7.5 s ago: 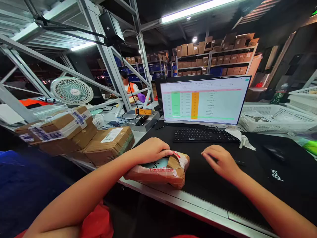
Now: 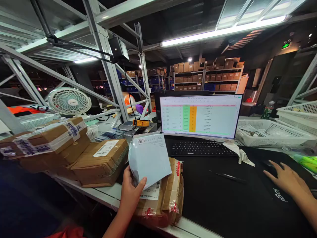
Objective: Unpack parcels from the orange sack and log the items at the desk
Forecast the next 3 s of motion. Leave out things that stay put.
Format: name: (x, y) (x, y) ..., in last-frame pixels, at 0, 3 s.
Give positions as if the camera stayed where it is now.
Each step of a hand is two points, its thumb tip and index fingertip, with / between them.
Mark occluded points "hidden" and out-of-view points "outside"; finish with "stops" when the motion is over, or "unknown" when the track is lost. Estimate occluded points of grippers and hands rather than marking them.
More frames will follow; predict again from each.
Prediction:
left hand: (145, 175)/(134, 164) outside
right hand: (266, 170)/(269, 166) (185, 216)/(186, 201)

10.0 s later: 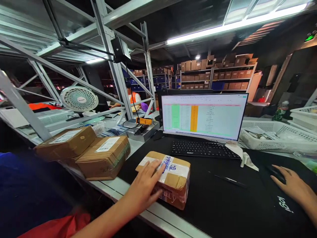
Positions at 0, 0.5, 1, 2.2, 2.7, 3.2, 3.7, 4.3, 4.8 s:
black utility knife: (228, 179) (228, 179) (228, 179) (135, 155) (173, 162) (207, 168) (192, 174) (185, 146) (157, 149)
cardboard box with blue-printed white tape: (166, 177) (165, 177) (167, 175) (158, 177) (160, 173) (160, 172) (165, 171) (164, 173) (166, 173)
left hand: (158, 186)/(165, 164) (165, 188)/(164, 168) (162, 177)/(163, 168) (163, 181)/(158, 175) (165, 182)/(158, 175) (170, 186)/(165, 166) (176, 187)/(170, 162) (189, 204)/(173, 166) (185, 185)/(181, 178)
right hand: (273, 174)/(271, 167) (273, 174)/(274, 166) (261, 170)/(262, 165) (152, 155)/(155, 159) unknown

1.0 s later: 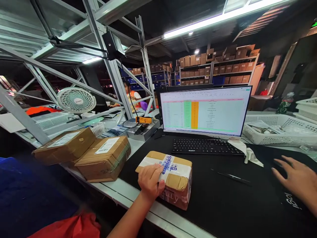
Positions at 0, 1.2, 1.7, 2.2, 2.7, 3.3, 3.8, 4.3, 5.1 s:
black utility knife: (232, 177) (132, 157) (173, 163) (209, 167) (193, 176) (186, 145) (156, 149) (145, 154) (146, 159)
cardboard box with blue-printed white tape: (167, 177) (158, 179) (161, 174) (160, 173) (166, 172) (165, 174) (167, 174) (157, 184) (151, 199)
left hand: (162, 180)/(163, 169) (164, 184)/(157, 177) (165, 184)/(158, 177) (171, 189)/(165, 167) (178, 189)/(170, 163) (191, 207)/(174, 167) (187, 186)/(182, 179) (159, 212)/(159, 196) (134, 226)/(139, 205)
right hand: (267, 167)/(267, 162) (151, 156)/(154, 160) unknown

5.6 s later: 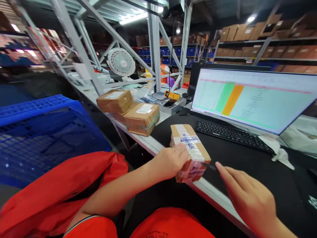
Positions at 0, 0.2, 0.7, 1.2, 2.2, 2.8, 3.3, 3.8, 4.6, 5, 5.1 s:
black utility knife: (213, 167) (210, 171) (214, 170) (229, 163) (184, 136) (194, 101) (186, 126) (190, 126) (190, 138) (191, 132) (200, 127)
cardboard box with blue-printed white tape: (189, 152) (191, 151) (192, 152) (188, 154) (174, 149) (168, 151) (176, 155) (173, 154) (168, 136) stops
left hand: (186, 158)/(185, 154) (189, 158)/(190, 155) (191, 161)/(192, 160) (181, 160)/(183, 155) (162, 159)/(168, 152) (154, 161)/(162, 152) (161, 168)/(161, 158) (167, 149)/(167, 146) (167, 117)/(162, 110) (175, 137)/(170, 132) (173, 131)/(169, 132)
right hand: (228, 176)/(218, 162) (226, 186)/(215, 170) (236, 186)/(222, 170) (249, 180)/(237, 164) (186, 139)/(180, 142) (190, 112)/(188, 117) (179, 136)/(181, 127) (182, 133)/(187, 126) (180, 146)/(186, 132) (190, 138)/(187, 131) (200, 129)/(195, 128)

